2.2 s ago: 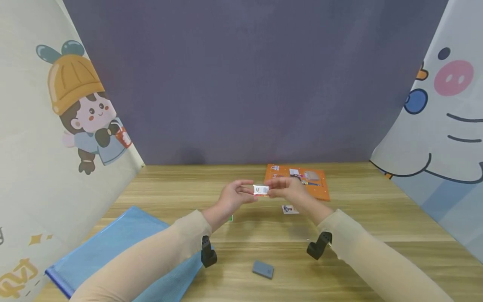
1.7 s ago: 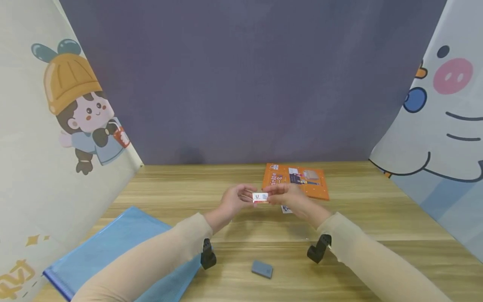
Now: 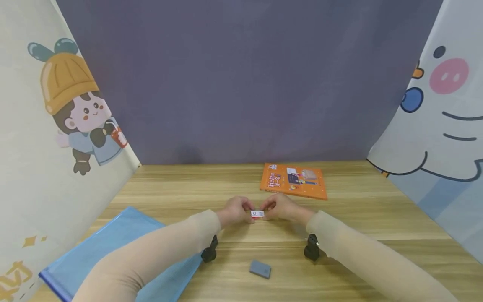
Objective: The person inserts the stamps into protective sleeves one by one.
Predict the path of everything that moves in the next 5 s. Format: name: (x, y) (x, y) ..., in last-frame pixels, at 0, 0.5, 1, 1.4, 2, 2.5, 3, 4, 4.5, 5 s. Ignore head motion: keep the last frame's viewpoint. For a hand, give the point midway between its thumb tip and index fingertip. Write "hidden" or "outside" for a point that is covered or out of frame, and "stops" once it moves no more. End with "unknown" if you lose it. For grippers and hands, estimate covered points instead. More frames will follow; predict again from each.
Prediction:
white stamp with a dark figure picture: (287, 209) (287, 209) (287, 209) (287, 209) (287, 209) (288, 210) (290, 208) (291, 194) (289, 183) (285, 175)
clear plastic sleeve: hidden hidden hidden hidden hidden (293, 234) (295, 233) (296, 220) (287, 206) (274, 184)
left hand: (256, 218) (255, 218) (262, 207) (280, 209) (294, 231) (295, 236) (294, 238) (296, 224) (289, 205) (274, 184)
right hand: (265, 216) (264, 216) (269, 200) (281, 198) (290, 206) (292, 208) (293, 210) (293, 198) (291, 183) (289, 177)

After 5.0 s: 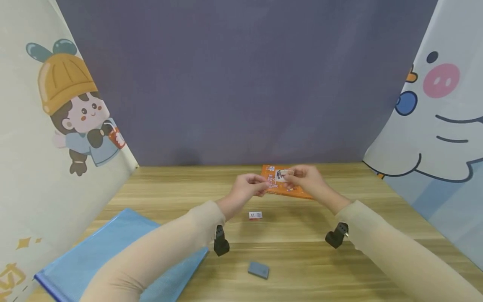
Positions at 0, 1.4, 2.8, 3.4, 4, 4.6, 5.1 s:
white stamp with a dark figure picture: (283, 175) (268, 163) hidden (260, 170) (260, 171) (260, 175) (260, 175)
clear plastic sleeve: (272, 185) (247, 168) (249, 168) (252, 168) (254, 172) (256, 175) (257, 176)
left hand: (272, 185) (253, 172) (251, 169) (254, 169) (254, 171) (256, 175) (258, 176)
right hand: (287, 178) (272, 164) unknown

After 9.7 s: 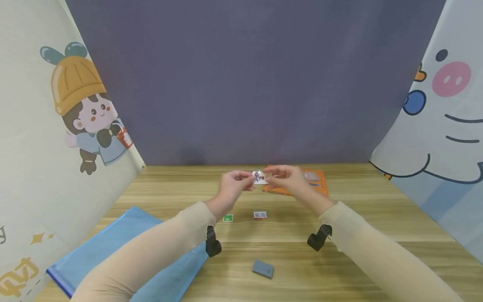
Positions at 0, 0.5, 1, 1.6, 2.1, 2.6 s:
white stamp with a dark figure picture: (260, 177) (266, 181) (274, 185) (283, 197) (288, 204) (288, 212)
clear plastic sleeve: (260, 177) (266, 181) (274, 185) (283, 197) (288, 204) (288, 212)
left hand: (257, 178) (262, 181) (270, 185) (280, 198) (286, 208) (286, 214)
right hand: (267, 176) (271, 178) (281, 183) (291, 193) (295, 204) (295, 212)

